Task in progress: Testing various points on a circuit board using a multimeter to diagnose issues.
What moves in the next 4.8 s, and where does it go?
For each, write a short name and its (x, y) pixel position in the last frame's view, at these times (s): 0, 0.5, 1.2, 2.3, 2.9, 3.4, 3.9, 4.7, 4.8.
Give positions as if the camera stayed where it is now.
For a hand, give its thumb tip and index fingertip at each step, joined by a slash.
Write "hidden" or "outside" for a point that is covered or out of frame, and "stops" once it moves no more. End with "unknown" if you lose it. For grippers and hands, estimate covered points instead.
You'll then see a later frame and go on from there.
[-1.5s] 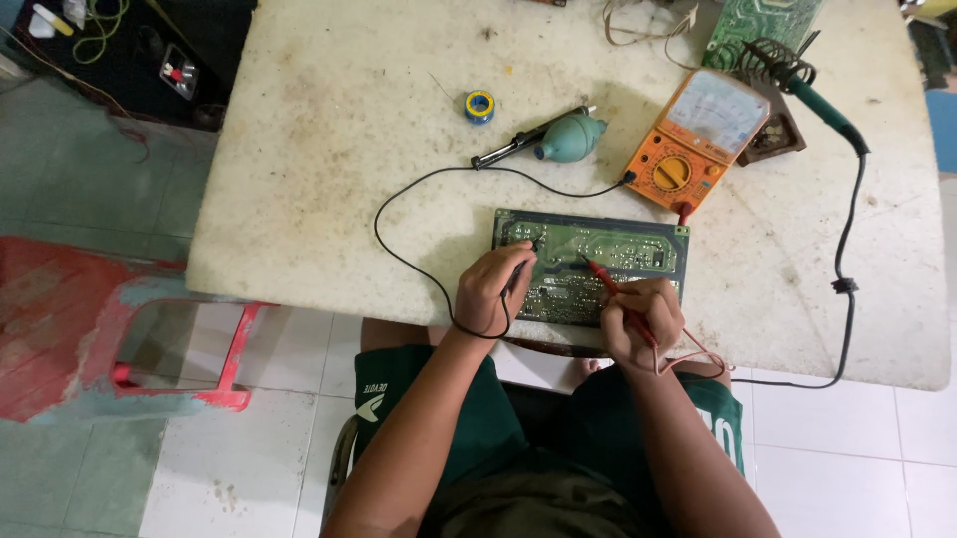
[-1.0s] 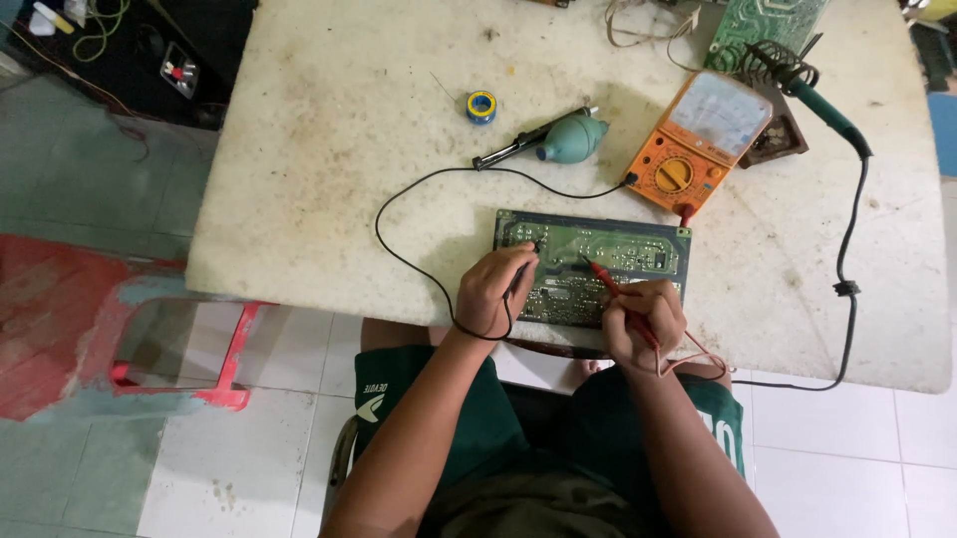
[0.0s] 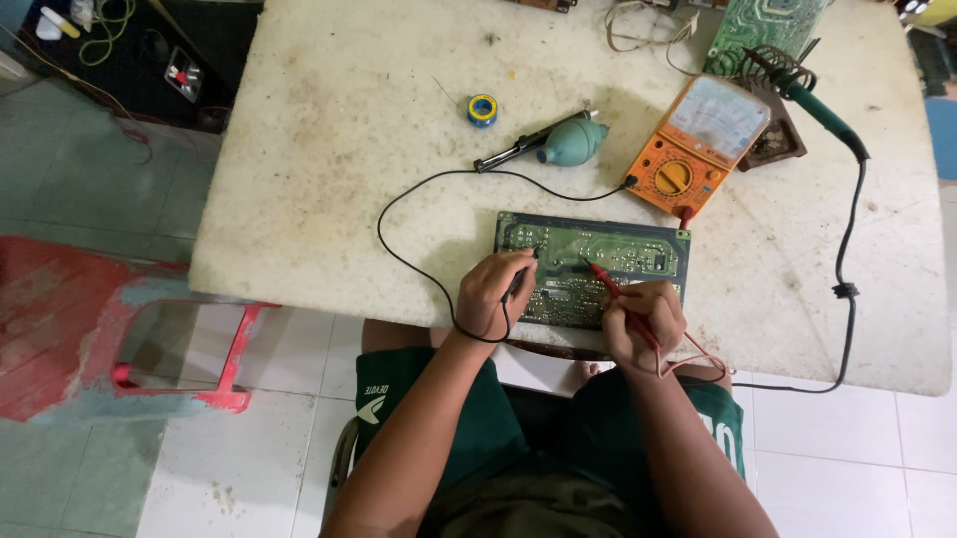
red multimeter probe: (619, 296) (630, 305) stops
right hand: (620, 299)/(618, 306) (629, 304)/(628, 311) (640, 308)/(634, 317) stops

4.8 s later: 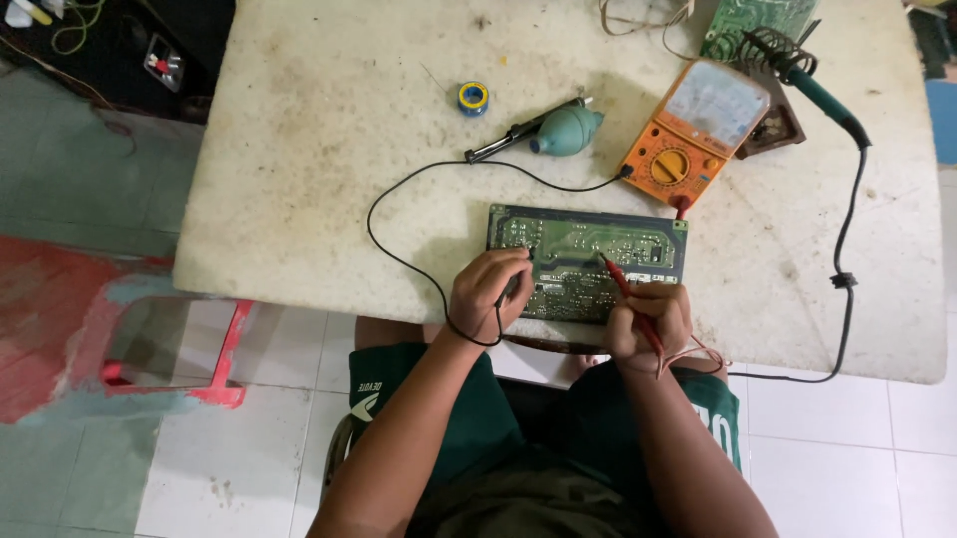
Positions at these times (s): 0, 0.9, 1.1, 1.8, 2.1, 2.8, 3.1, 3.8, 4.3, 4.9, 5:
red multimeter probe: (631, 297) (629, 297) (629, 297) (626, 297) (626, 297) (626, 296) (627, 296) (577, 269) stops
black multimeter probe: (513, 282) (512, 277) (513, 278) (512, 281) (509, 280) (511, 278) (512, 278) (509, 273) (511, 274) (494, 271) (485, 263)
left hand: (528, 262)/(531, 266) (525, 263)/(528, 264) (525, 261)/(528, 264) (526, 263)/(530, 264) (527, 261)/(530, 261) (528, 259)/(529, 257) (529, 260)/(528, 257) (528, 256)/(529, 253) (527, 257)/(528, 254) (509, 253)/(508, 250) (499, 248)/(496, 242)
right hand: (637, 301)/(632, 311) (633, 298)/(629, 308) (631, 296)/(626, 307) (630, 297)/(628, 312) (632, 301)/(628, 312) (631, 298)/(630, 312) (632, 298)/(628, 309) (578, 270)/(581, 279) stops

